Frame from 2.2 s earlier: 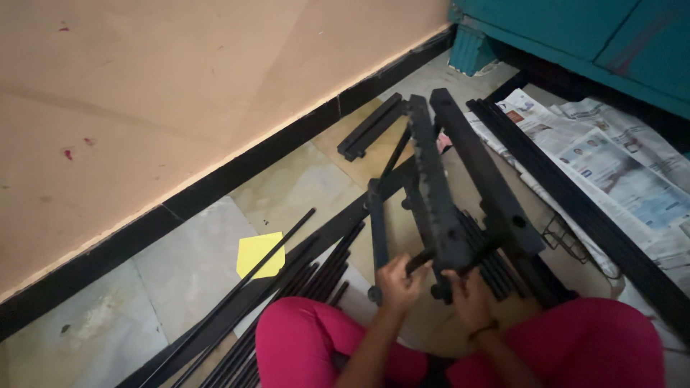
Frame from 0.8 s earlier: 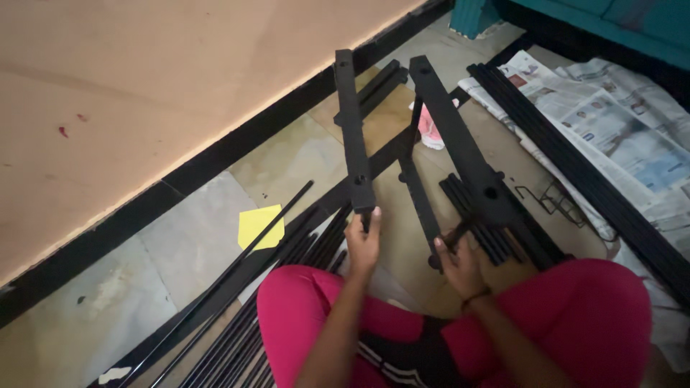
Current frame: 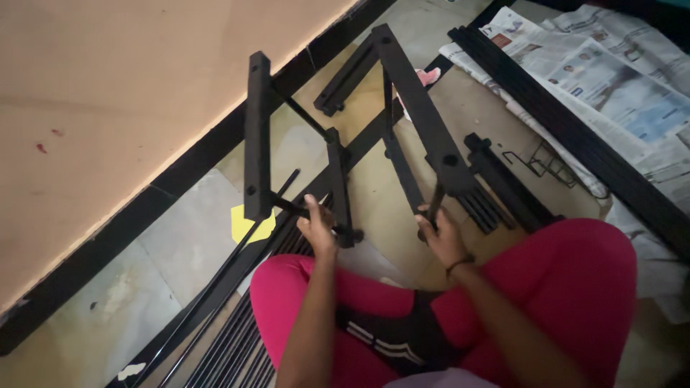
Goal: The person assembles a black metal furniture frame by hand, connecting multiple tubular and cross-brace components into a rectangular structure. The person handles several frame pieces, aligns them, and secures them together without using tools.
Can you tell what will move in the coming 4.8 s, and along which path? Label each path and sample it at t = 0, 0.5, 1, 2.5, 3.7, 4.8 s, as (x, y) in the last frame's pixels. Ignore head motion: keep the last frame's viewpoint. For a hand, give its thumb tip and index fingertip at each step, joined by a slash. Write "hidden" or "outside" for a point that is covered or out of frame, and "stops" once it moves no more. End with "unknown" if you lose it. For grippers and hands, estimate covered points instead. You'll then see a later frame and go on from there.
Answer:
black rectangular rack side frame: (260, 140) (316, 133) (322, 133) (296, 135) (321, 134) (312, 141)
black rectangular rack side frame: (420, 110) (431, 100) (425, 102) (421, 101) (422, 101) (410, 127)
left hand: (308, 197)/(318, 218) (346, 201)/(345, 226) (351, 202)/(354, 208) (336, 200)/(342, 216) (352, 202)/(345, 229) (435, 213)/(438, 185)
right hand: (418, 218)/(421, 209) (421, 210)/(428, 198) (420, 209)/(431, 197) (427, 202)/(430, 190) (448, 198)/(467, 175) (440, 208)/(430, 197)

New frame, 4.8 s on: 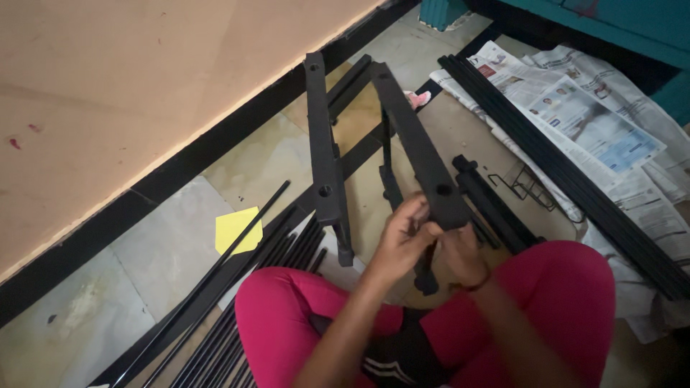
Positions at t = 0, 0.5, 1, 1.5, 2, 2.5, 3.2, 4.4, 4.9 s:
black rectangular rack side frame: (417, 142) (460, 135) (442, 142) (481, 137) (480, 141) (506, 135) (513, 138) (499, 133) (490, 133)
left hand: (441, 227)/(444, 200) (471, 209)/(472, 192) (485, 219)/(483, 206) (490, 200)/(491, 189) (513, 190)/(509, 193) (494, 204)/(504, 174) (487, 202)/(496, 187) (494, 196)/(490, 196) (494, 198)/(489, 174)
right hand: (440, 223)/(431, 212) (468, 205)/(457, 192) (474, 213)/(467, 208) (496, 196)/(472, 204) (525, 191)/(488, 197) (494, 193)/(480, 192) (501, 197)/(480, 200) (506, 200)/(475, 205) (500, 200)/(477, 200)

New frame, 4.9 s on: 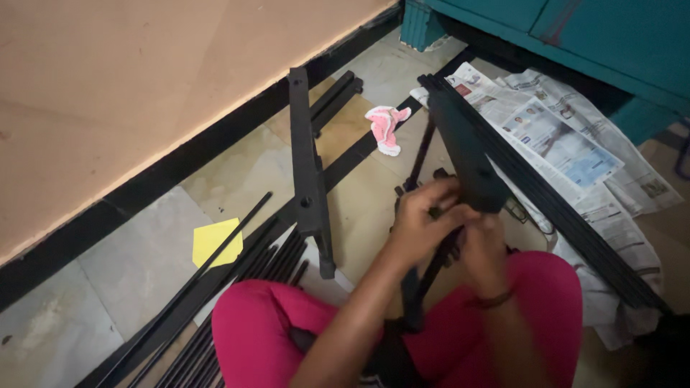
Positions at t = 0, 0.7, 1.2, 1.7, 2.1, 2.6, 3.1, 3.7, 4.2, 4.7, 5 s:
black rectangular rack side frame: (466, 149) (464, 146) (463, 154) (477, 156) (502, 156) (516, 147) (543, 131) (477, 223) (477, 225) stops
left hand: (470, 210)/(465, 187) (472, 203)/(471, 194) (473, 209)/(470, 195) (495, 214)/(482, 204) (504, 218)/(485, 196) (409, 172)/(453, 191) (315, 119)/(422, 153) (393, 212)/(397, 234) (524, 247)/(538, 257) (530, 243)/(554, 277) (528, 246)/(553, 272)
right hand: (475, 213)/(454, 212) (497, 211)/(458, 217) (482, 209)/(459, 211) (501, 215)/(477, 218) (490, 218)/(468, 202) (534, 201)/(548, 190) outside/(614, 209) (571, 255)/(537, 257) (590, 253)/(559, 276) (589, 251)/(564, 280) (587, 258)/(563, 285)

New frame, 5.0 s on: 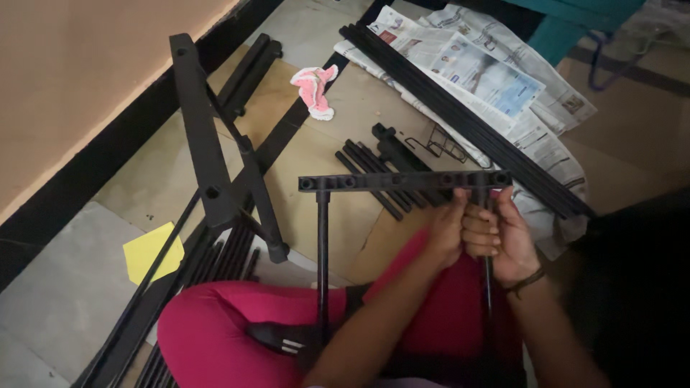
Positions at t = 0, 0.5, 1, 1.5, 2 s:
black rectangular rack side frame: (405, 181) (411, 183) (420, 182) (426, 173) (441, 176)
left hand: (457, 188)/(484, 208) (463, 193)/(487, 224) (471, 194)/(494, 227) (474, 182)/(496, 204) (484, 185)/(504, 193)
right hand: (510, 188)/(492, 219) (514, 193)/(491, 224) (528, 193)/(500, 226) (530, 179)/(495, 210) (548, 185)/(519, 213)

